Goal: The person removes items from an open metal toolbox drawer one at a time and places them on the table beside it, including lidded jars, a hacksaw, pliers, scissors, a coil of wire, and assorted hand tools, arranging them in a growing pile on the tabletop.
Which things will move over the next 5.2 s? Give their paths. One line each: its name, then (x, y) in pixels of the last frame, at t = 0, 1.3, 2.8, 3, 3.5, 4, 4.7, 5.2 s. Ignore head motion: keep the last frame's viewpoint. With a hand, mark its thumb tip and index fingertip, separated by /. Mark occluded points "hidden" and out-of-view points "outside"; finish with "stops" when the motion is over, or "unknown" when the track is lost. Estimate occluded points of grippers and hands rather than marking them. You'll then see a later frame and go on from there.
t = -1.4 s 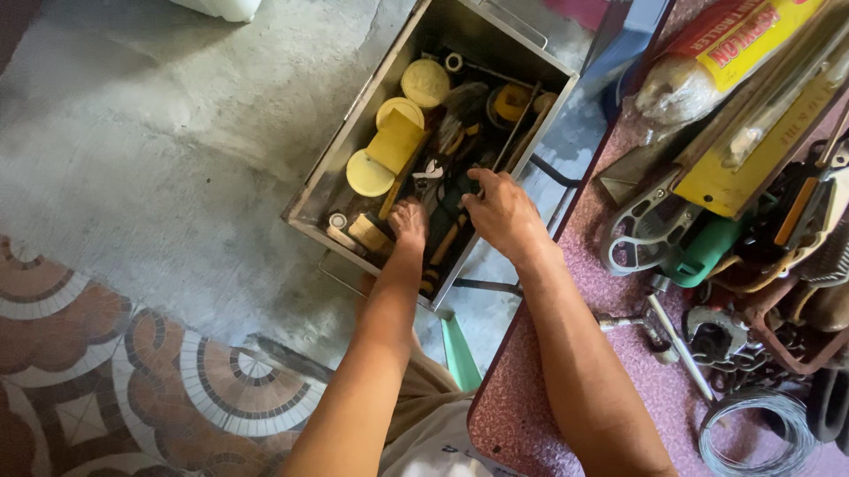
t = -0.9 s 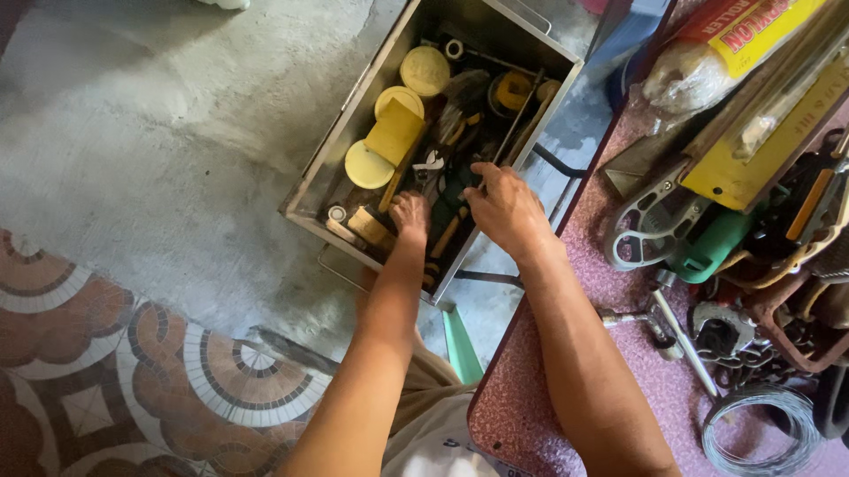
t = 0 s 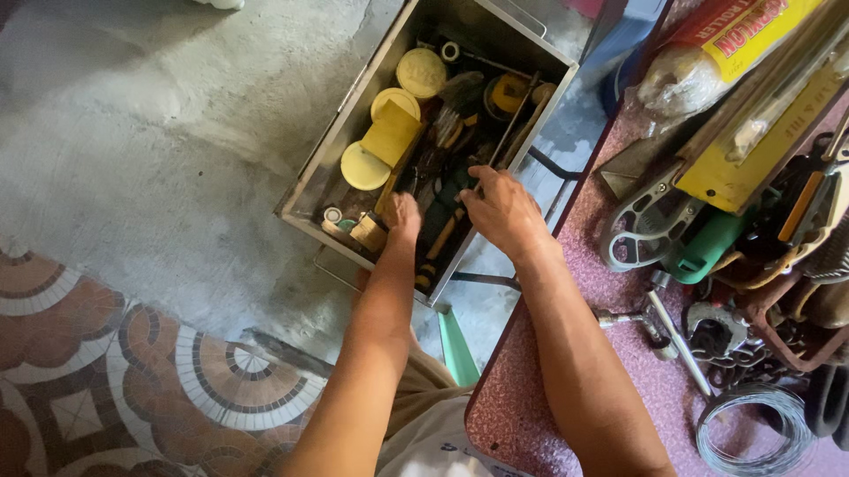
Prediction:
silver adjustable wrench: (417, 183) (433, 165) outside outside outside outside stops
left hand: (407, 199)/(403, 195) (427, 175)/(428, 171) outside outside outside (592, 203)/(596, 181) (437, 222)/(438, 217) (453, 228)/(440, 228)
right hand: (465, 193)/(475, 168) (473, 193)/(484, 162) outside outside outside (630, 289)/(652, 252) (482, 202)/(475, 168) (453, 246)/(447, 231)

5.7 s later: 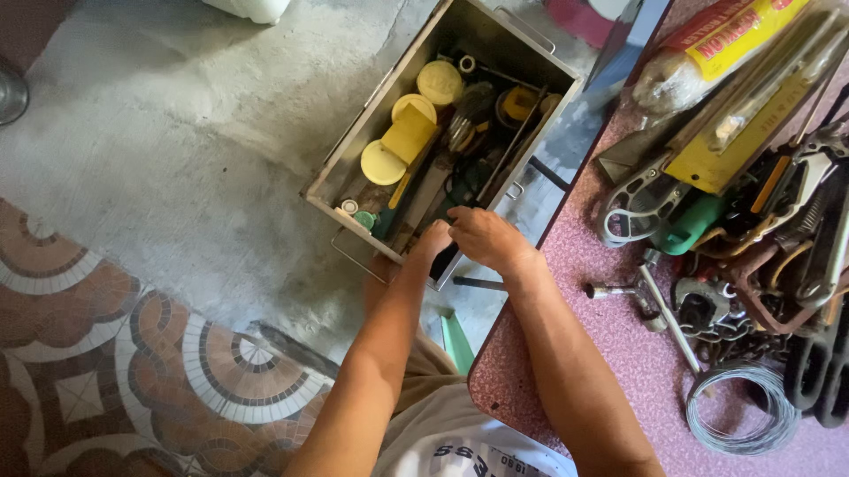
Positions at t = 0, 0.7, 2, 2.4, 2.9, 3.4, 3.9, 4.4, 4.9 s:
bunch of tan sandpaper pieces: hidden hidden (458, 224) (458, 224) (451, 214) (430, 205) (444, 194) (469, 200) (526, 220)
left hand: (462, 220)/(453, 226) (464, 205)/(456, 201) (451, 222)/(444, 214) (447, 218)/(446, 219) (439, 216)/(437, 209) (432, 202)/(421, 193) (441, 176)/(442, 161) (454, 162)/(460, 146) (525, 185)/(516, 131)
right hand: (454, 228)/(452, 212) (497, 171)/(521, 126) (501, 162)/(525, 128) (496, 164)/(516, 127) (492, 164)/(512, 130) (491, 165)/(512, 130) (474, 187)/(480, 160) (469, 187)/(483, 147) (508, 200)/(532, 145)

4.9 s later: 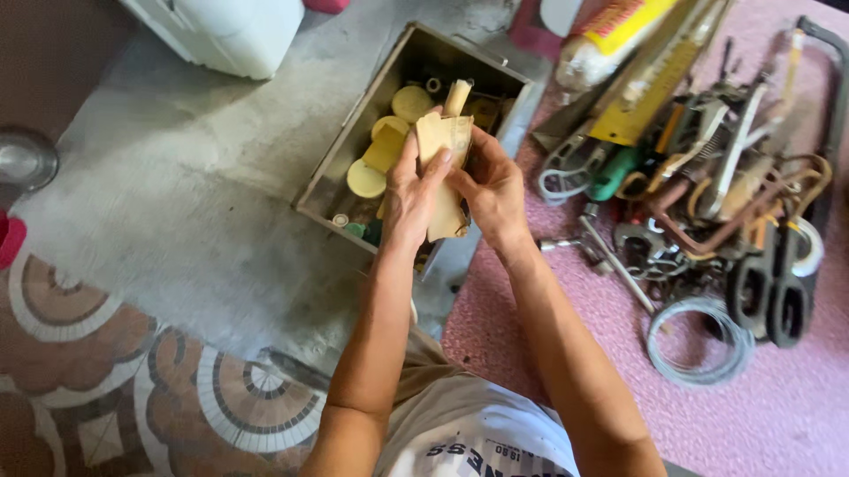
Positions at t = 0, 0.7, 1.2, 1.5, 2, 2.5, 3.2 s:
bunch of tan sandpaper pieces: (444, 170) (772, 210) outside outside (823, 239) outside outside
left hand: (449, 150)/(439, 110) (736, 158)/(732, 114) (823, 196)/(812, 141) (769, 199)/(764, 160) (744, 235)/(756, 199) (733, 231)/(757, 196) (598, 203)/(623, 174)
right hand: (445, 169)/(461, 125) (719, 210)/(795, 151) (773, 238)/outside (845, 250)/outside (815, 220)/outside (787, 218)/(834, 176) (624, 223)/(629, 184)

